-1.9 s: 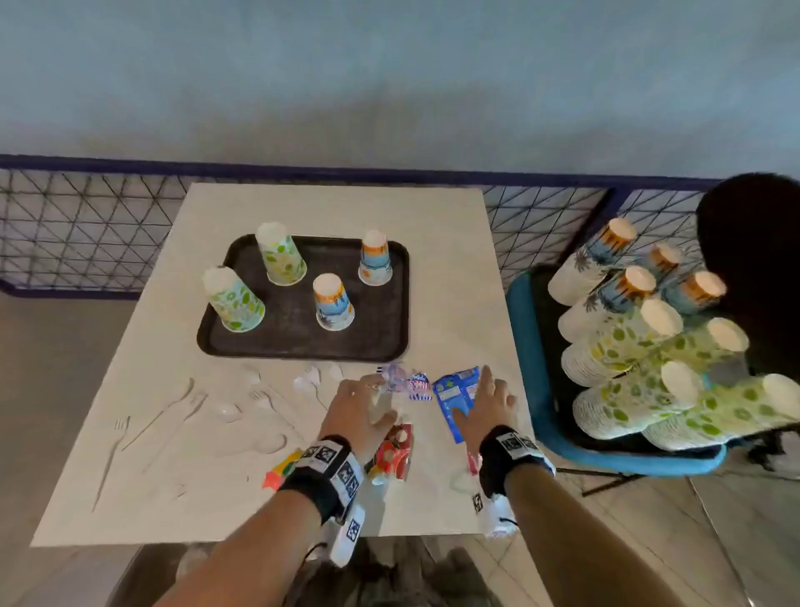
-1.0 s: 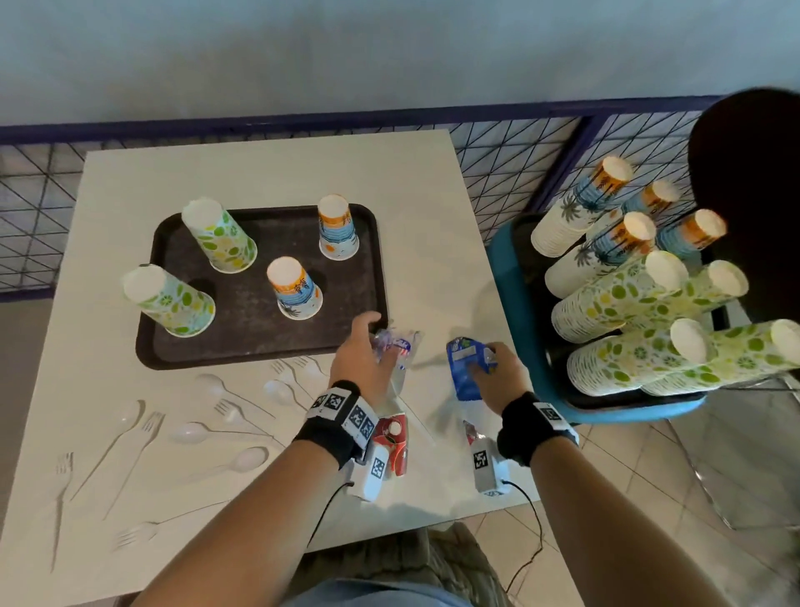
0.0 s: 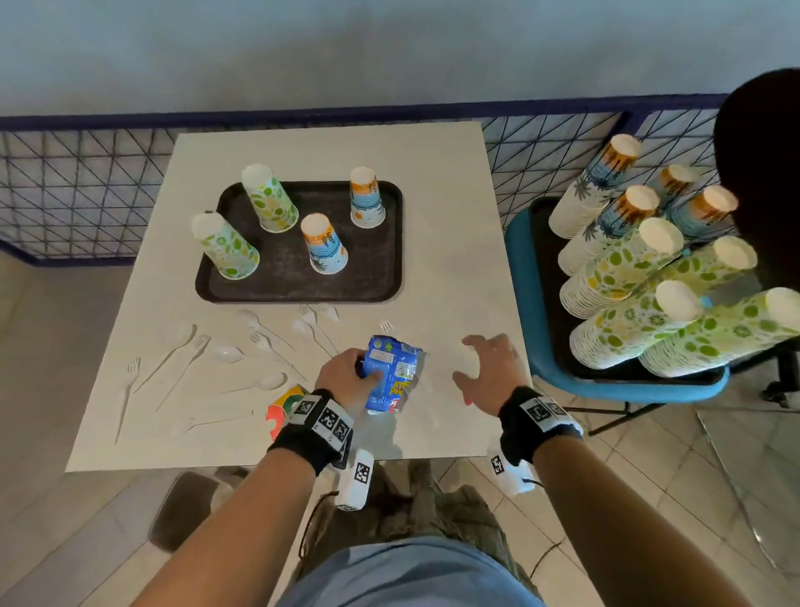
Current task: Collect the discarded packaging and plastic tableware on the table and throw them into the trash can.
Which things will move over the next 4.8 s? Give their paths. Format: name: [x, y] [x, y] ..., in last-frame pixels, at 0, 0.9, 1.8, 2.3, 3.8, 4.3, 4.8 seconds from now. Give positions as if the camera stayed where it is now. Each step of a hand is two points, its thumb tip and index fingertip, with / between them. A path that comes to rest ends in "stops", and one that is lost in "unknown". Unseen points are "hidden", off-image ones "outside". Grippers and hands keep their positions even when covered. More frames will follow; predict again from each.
blue snack wrapper: [391, 372] [391, 384] [364, 372] [328, 383] [238, 382] [239, 372] [242, 353]
red snack wrapper: [392, 392] [395, 411] [385, 422] [350, 437] [263, 425] [265, 412] [275, 400]
green, orange and yellow snack packet: [285, 409] [285, 409] [285, 409] [285, 409] [286, 371] [288, 361] [294, 355]
left hand: [377, 371]/[371, 364] [370, 394]/[358, 372] [367, 379]/[362, 371] [332, 386]/[336, 385] [247, 373]/[254, 375] [237, 349]/[257, 364] [260, 351]/[265, 352]
right hand: [455, 372]/[464, 343] [461, 383]/[469, 383] [380, 379]/[379, 374] [345, 400]/[355, 406] [259, 360]/[276, 352] [265, 342]/[278, 335] [384, 391]/[391, 371]

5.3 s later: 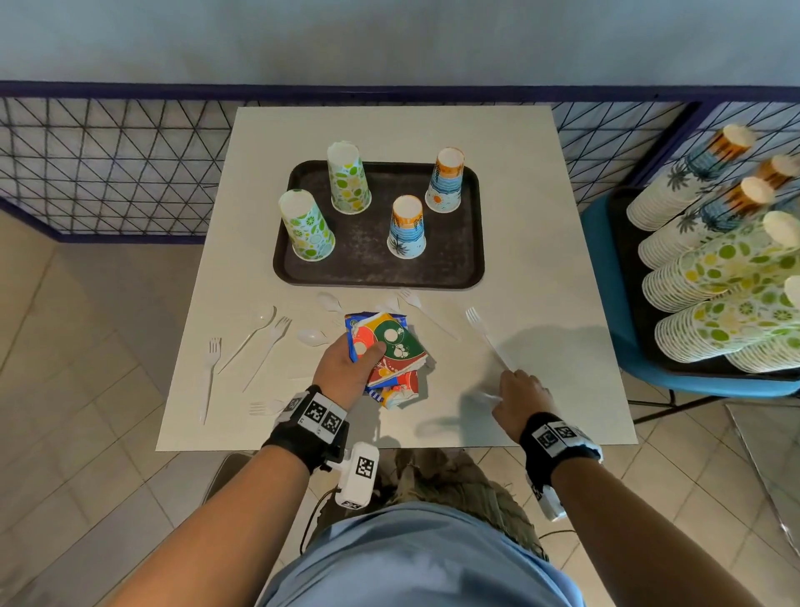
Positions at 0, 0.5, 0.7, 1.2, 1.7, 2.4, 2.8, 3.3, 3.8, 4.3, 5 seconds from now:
blue snack wrapper: [356, 335] [346, 336] [337, 336] [310, 343] [241, 410] outside [139, 577] hidden hidden hidden hidden
red snack wrapper: [399, 389] [392, 386] [387, 390] [366, 393] [318, 436] outside [198, 558] hidden hidden hidden hidden
green, orange and yellow snack packet: [388, 344] [379, 342] [373, 345] [348, 348] [284, 402] outside [165, 550] [208, 515] [182, 521] hidden hidden
white plastic fork and spoon: [486, 337] [485, 325] [480, 332] [460, 309] [321, 367] [145, 549] [178, 522] [205, 506] hidden hidden hidden
left hand: [379, 338]/[379, 338] [370, 338]/[369, 337] [364, 341]/[363, 340] [336, 347]/[335, 344] [271, 408]/[271, 404] outside [159, 561]/[164, 564] [203, 506]/[216, 527] [154, 541]/[171, 545] [173, 467]/[176, 460] [320, 394]/[325, 382]
right hand: [505, 402]/[503, 389] [484, 344]/[501, 335] [488, 344]/[496, 336] [472, 318]/[472, 327] [321, 374]/[336, 383] [199, 532]/[196, 545] [221, 516]/[225, 515] [220, 499]/[227, 484] [186, 513]/[189, 498] [184, 430]/[181, 442] [446, 330]/[450, 317]

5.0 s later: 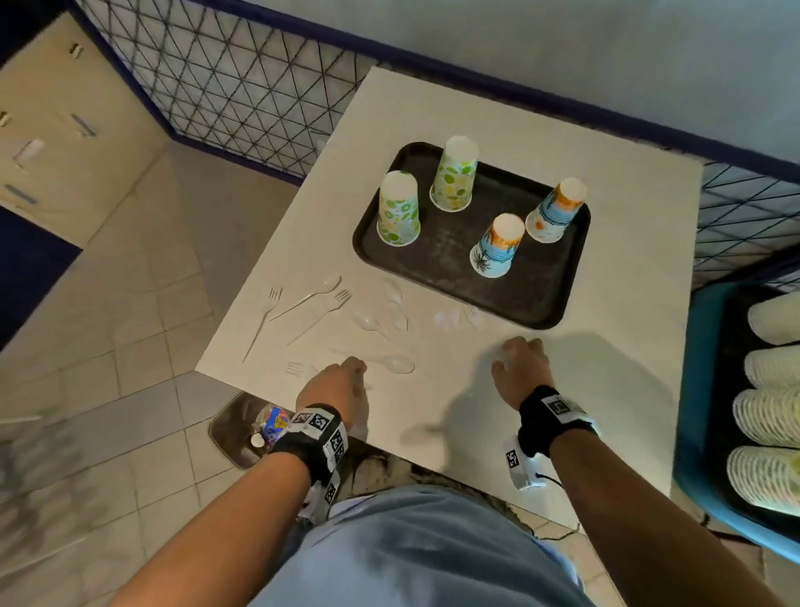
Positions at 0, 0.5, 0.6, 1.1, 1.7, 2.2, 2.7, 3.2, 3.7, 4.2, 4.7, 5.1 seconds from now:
bunch of white plastic cutlery: [375, 325] [375, 325] [375, 325] [375, 325] [339, 371] [398, 358] [404, 355] [395, 290] [357, 288] [336, 301] [362, 303] [363, 308]
left hand: [356, 379]/[363, 368] [364, 379]/[370, 373] [369, 376]/[375, 370] [383, 382]/[387, 373] [314, 392]/[321, 400] [356, 358]/[376, 337] [361, 359]/[377, 332] [398, 294]/[390, 310] [372, 283]/[374, 303] [350, 313]/[342, 329] [381, 313]/[355, 322] [372, 325]/[374, 340]
right hand: [500, 365]/[508, 352] [484, 352]/[501, 338] [485, 358]/[506, 330] [456, 351]/[471, 347] [460, 360]/[466, 347] [455, 347]/[469, 332] [473, 347]/[478, 341] [422, 300]/[412, 304] [374, 326]/[365, 319] [420, 317]/[421, 308] [396, 333]/[414, 317] [406, 341]/[408, 331]

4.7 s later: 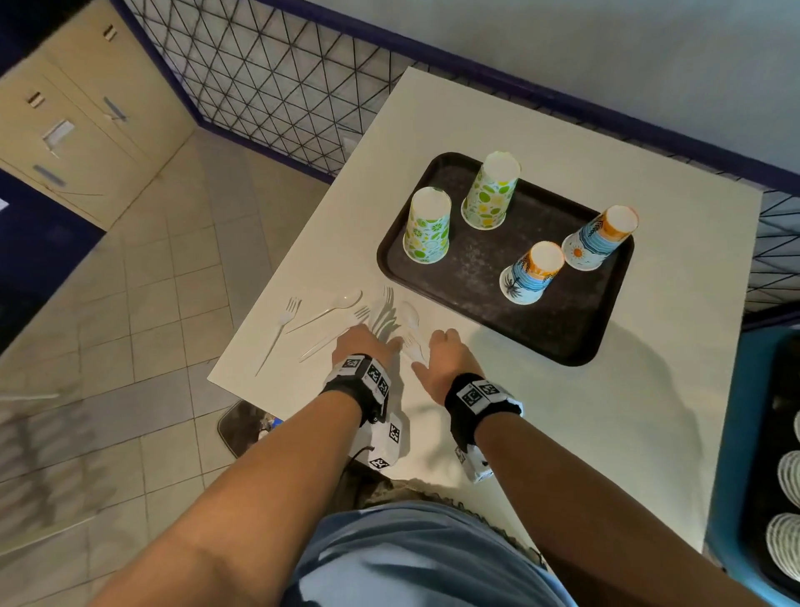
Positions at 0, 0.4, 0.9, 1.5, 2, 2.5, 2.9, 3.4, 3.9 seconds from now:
bunch of white plastic cutlery: [381, 319] [382, 325] [354, 323] [349, 307] [372, 312] [374, 308] [363, 300] [367, 289] [262, 312]
left hand: [401, 337]/[373, 342] [391, 349]/[392, 365] [386, 331]/[372, 358] [374, 307]/[372, 332] [402, 304]/[393, 343] [415, 304]/[409, 325] [406, 291]/[395, 316] [422, 299]/[410, 320] [272, 333]/[264, 345]
right hand: [415, 358]/[435, 341] [424, 367]/[428, 355] [437, 371]/[437, 377] [422, 363]/[427, 354] [413, 351]/[421, 348] [400, 343]/[401, 313] [398, 333]/[406, 337] [424, 289]/[386, 299] [378, 349]/[360, 329]

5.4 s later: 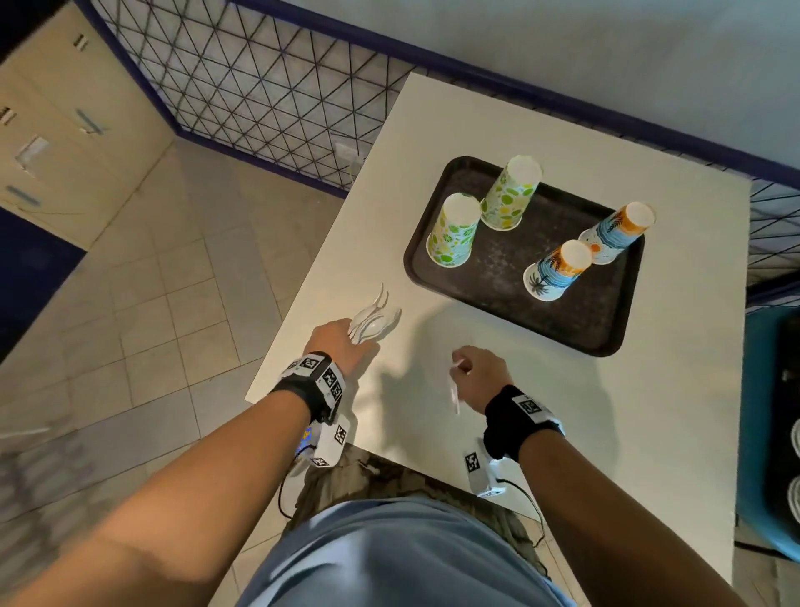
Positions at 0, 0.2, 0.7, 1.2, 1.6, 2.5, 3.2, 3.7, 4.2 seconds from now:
bunch of white plastic cutlery: [372, 322] [377, 327] [408, 336] [486, 337] [517, 323] [480, 323] [222, 400] [152, 435] [178, 426]
left hand: [375, 345]/[363, 347] [394, 346]/[383, 366] [448, 333]/[439, 351] [518, 390]/[508, 378] [526, 389]/[521, 366] [438, 342]/[447, 368] [214, 428]/[225, 435] [139, 468]/[160, 463] [147, 510]/[170, 508]
right hand: [452, 368]/[449, 367] [433, 355]/[434, 350] [437, 363]/[437, 354] [467, 347]/[445, 352] [477, 343]/[481, 335] [450, 347]/[459, 342] [177, 456]/[186, 435] [123, 482]/[142, 462] [149, 467]/[174, 452]

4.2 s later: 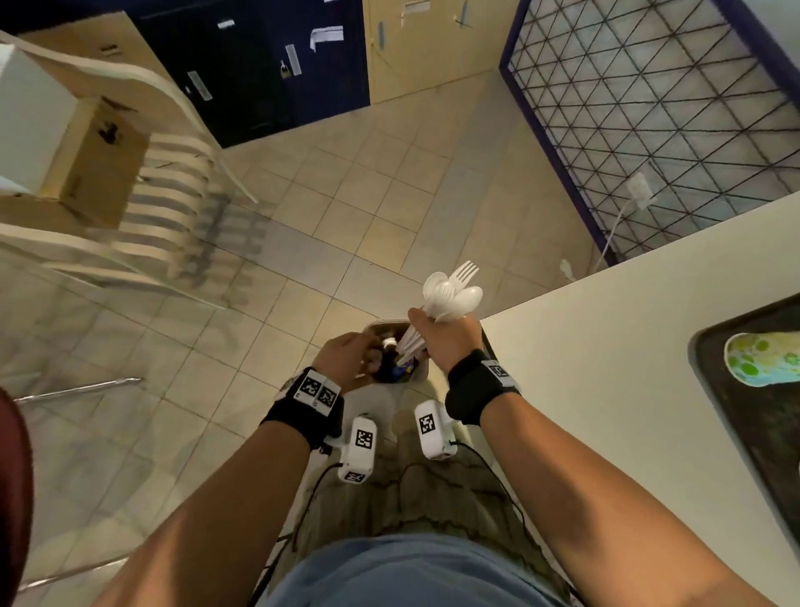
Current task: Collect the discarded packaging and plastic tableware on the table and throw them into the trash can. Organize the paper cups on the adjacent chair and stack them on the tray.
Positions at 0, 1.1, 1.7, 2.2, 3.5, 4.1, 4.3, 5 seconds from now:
bunch of white plastic cutlery: [445, 300] [390, 348] hidden hidden hidden hidden hidden hidden
left hand: [373, 335]/[382, 347] [309, 468]/[310, 474] [479, 389]/[479, 390] outside outside outside outside outside
right hand: [410, 311]/[420, 314] [392, 358]/[398, 351] [646, 456]/[632, 444] outside outside outside outside outside

